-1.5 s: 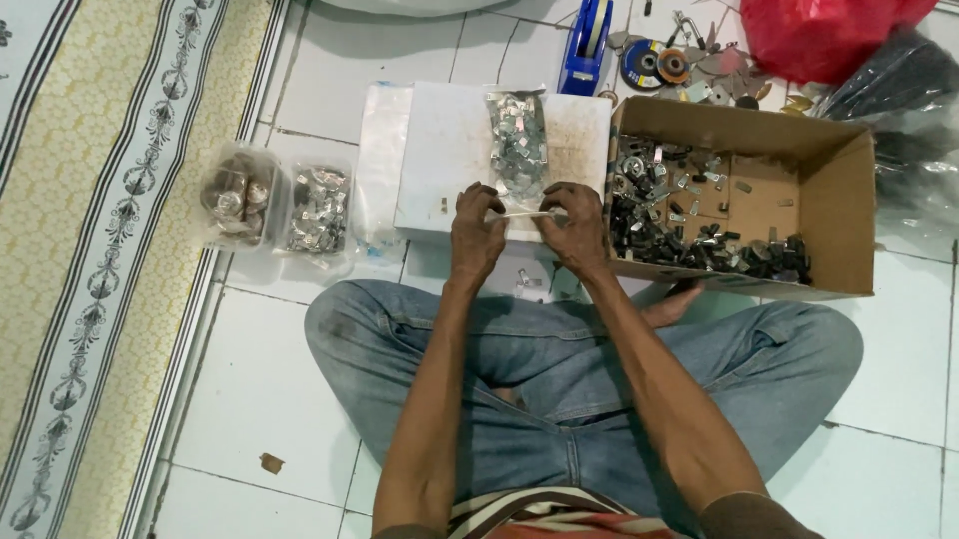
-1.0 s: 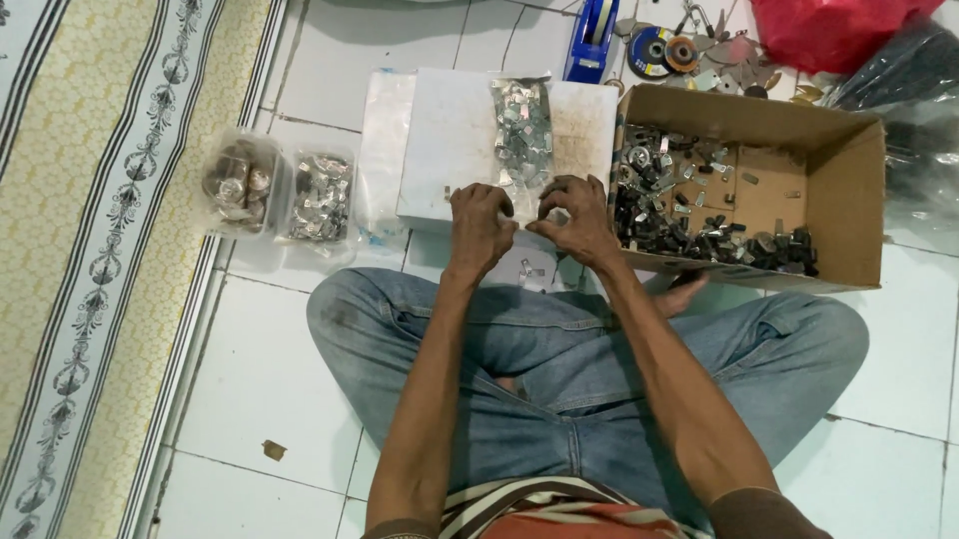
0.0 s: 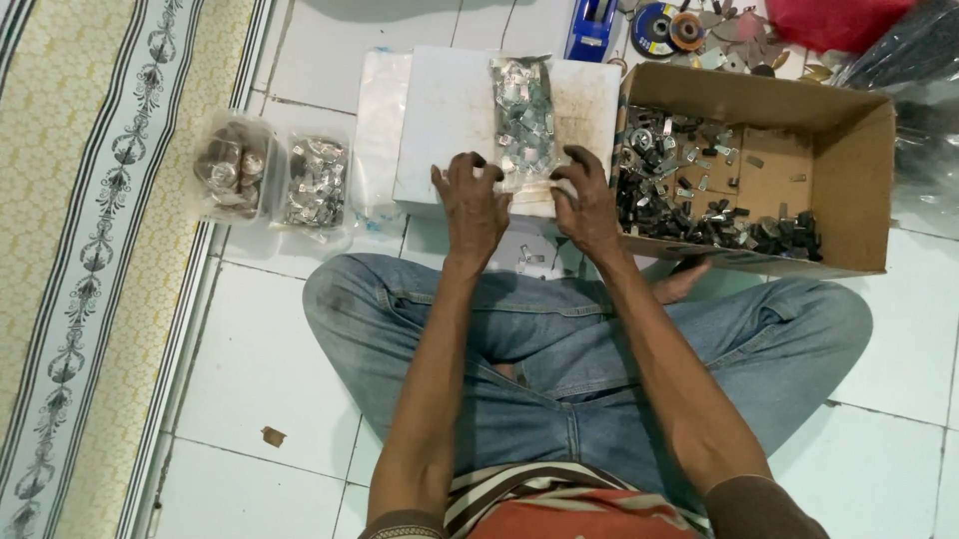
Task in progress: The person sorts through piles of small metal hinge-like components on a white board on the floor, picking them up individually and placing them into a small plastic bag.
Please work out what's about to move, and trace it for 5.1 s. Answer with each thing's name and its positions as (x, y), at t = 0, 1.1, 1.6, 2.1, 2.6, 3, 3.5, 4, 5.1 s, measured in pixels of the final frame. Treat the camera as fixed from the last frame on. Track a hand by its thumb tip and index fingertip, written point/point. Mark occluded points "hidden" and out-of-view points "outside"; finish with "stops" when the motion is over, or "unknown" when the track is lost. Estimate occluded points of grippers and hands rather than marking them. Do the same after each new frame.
clear plastic bag of small metal parts: (524, 123) (527, 123) (531, 119) (527, 110) (528, 110) (530, 107) stops
left hand: (507, 196)/(500, 181) (503, 178)/(496, 187) (525, 184)/(530, 186) (559, 193)/(536, 162) (564, 206)/(543, 168) (568, 203)/(546, 163) stops
right hand: (552, 183)/(553, 175) (553, 176)/(560, 181) (553, 176)/(562, 173) (569, 192)/(559, 167) (576, 181)/(574, 164) (618, 33)/(616, 26) (598, 38)/(608, 35) (611, 46)/(628, 43) (594, 58)/(631, 60)

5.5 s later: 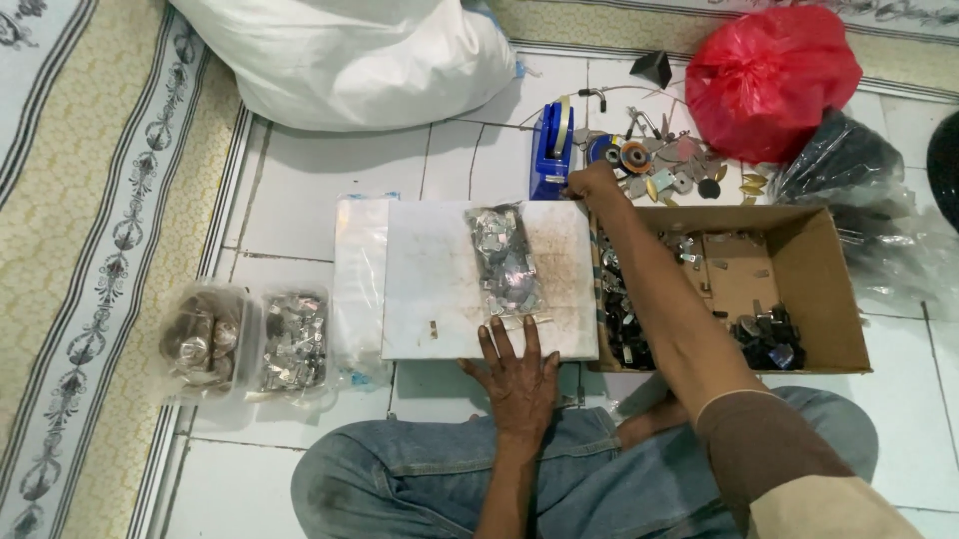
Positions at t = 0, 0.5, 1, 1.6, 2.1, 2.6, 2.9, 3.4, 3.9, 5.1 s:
left hand: (559, 350)/(531, 318) (556, 347)/(530, 316) (557, 344)/(530, 318) (553, 345)/(531, 318) (543, 347)/(534, 315) (533, 350)/(527, 317) (544, 344)/(527, 307) (544, 347)/(531, 311) (470, 317)/(462, 295) (494, 279)/(485, 261)
right hand: (560, 190)/(574, 189) (571, 190)/(574, 183) (523, 311)/(527, 300) (517, 310)/(524, 298) (520, 302)/(519, 295) (516, 289)/(533, 275) (535, 279)/(536, 267) (517, 286)/(542, 278) (537, 298)/(548, 273) (540, 328)/(532, 325)

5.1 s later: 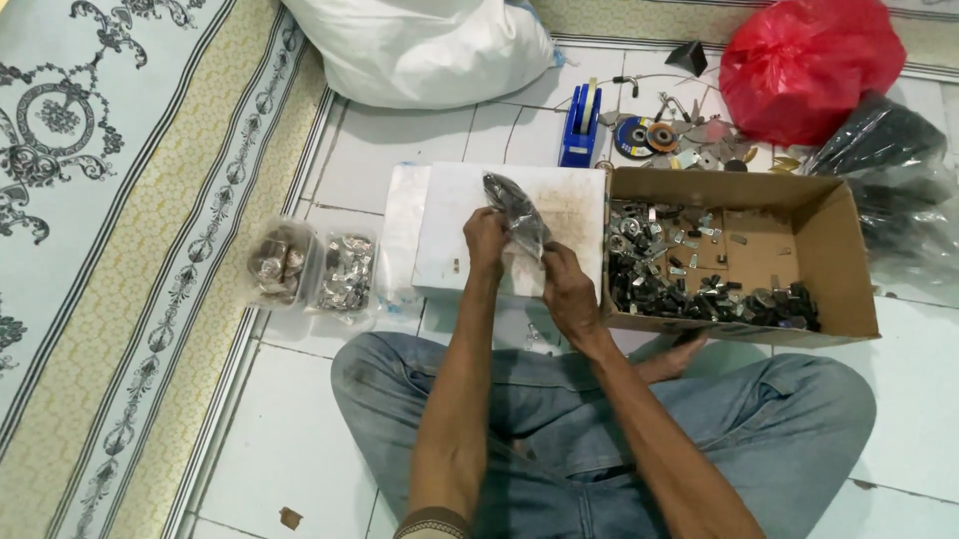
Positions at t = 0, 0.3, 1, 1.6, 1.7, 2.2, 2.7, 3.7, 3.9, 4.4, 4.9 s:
clear plastic bag of small metal parts: (515, 216) (515, 219) (550, 218) (506, 236) (509, 235) (511, 229) (503, 236) (501, 235) (507, 233) stops
left hand: (519, 231)/(513, 216) (479, 199)/(469, 181) (524, 195)/(507, 168) (471, 272)/(467, 232) (470, 274)/(463, 229) (527, 257)/(530, 242) (546, 258)/(535, 231) (531, 251)/(505, 222) (523, 255)/(488, 222) (532, 264)/(491, 215) (519, 267)/(477, 219)
right hand: (548, 262)/(542, 259) (541, 275)/(539, 265) (549, 245)/(547, 240) (524, 226)/(536, 236) (541, 227)/(557, 237) (535, 250)/(541, 223) (547, 262)/(558, 226) (527, 266)/(549, 244) (542, 257)/(572, 228) (531, 264)/(558, 231) (519, 263)/(531, 226)

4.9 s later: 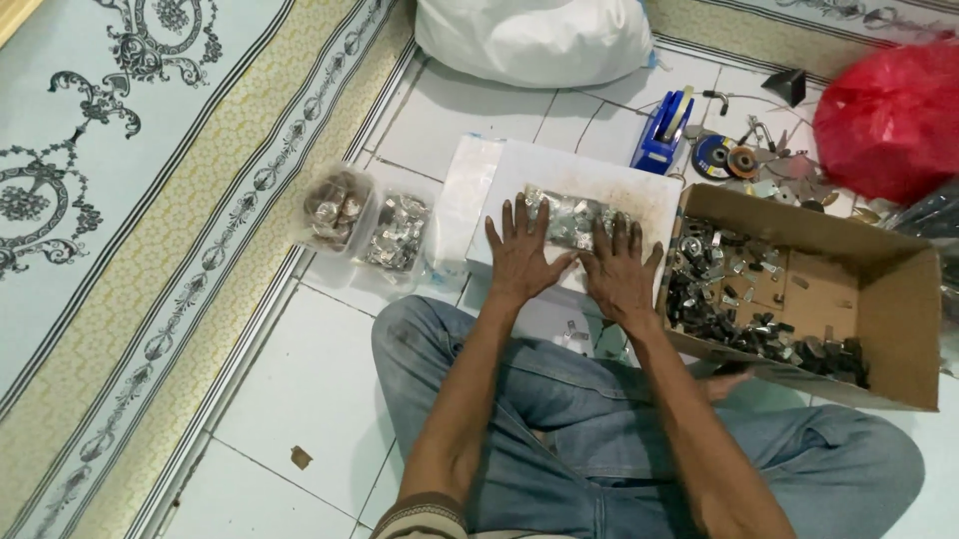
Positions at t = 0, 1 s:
clear plastic bag of small metal parts: (575, 220) (543, 212)
left hand: (577, 259)/(545, 202) (495, 222)/(491, 219)
right hand: (579, 254)/(599, 220) (592, 203)/(594, 196)

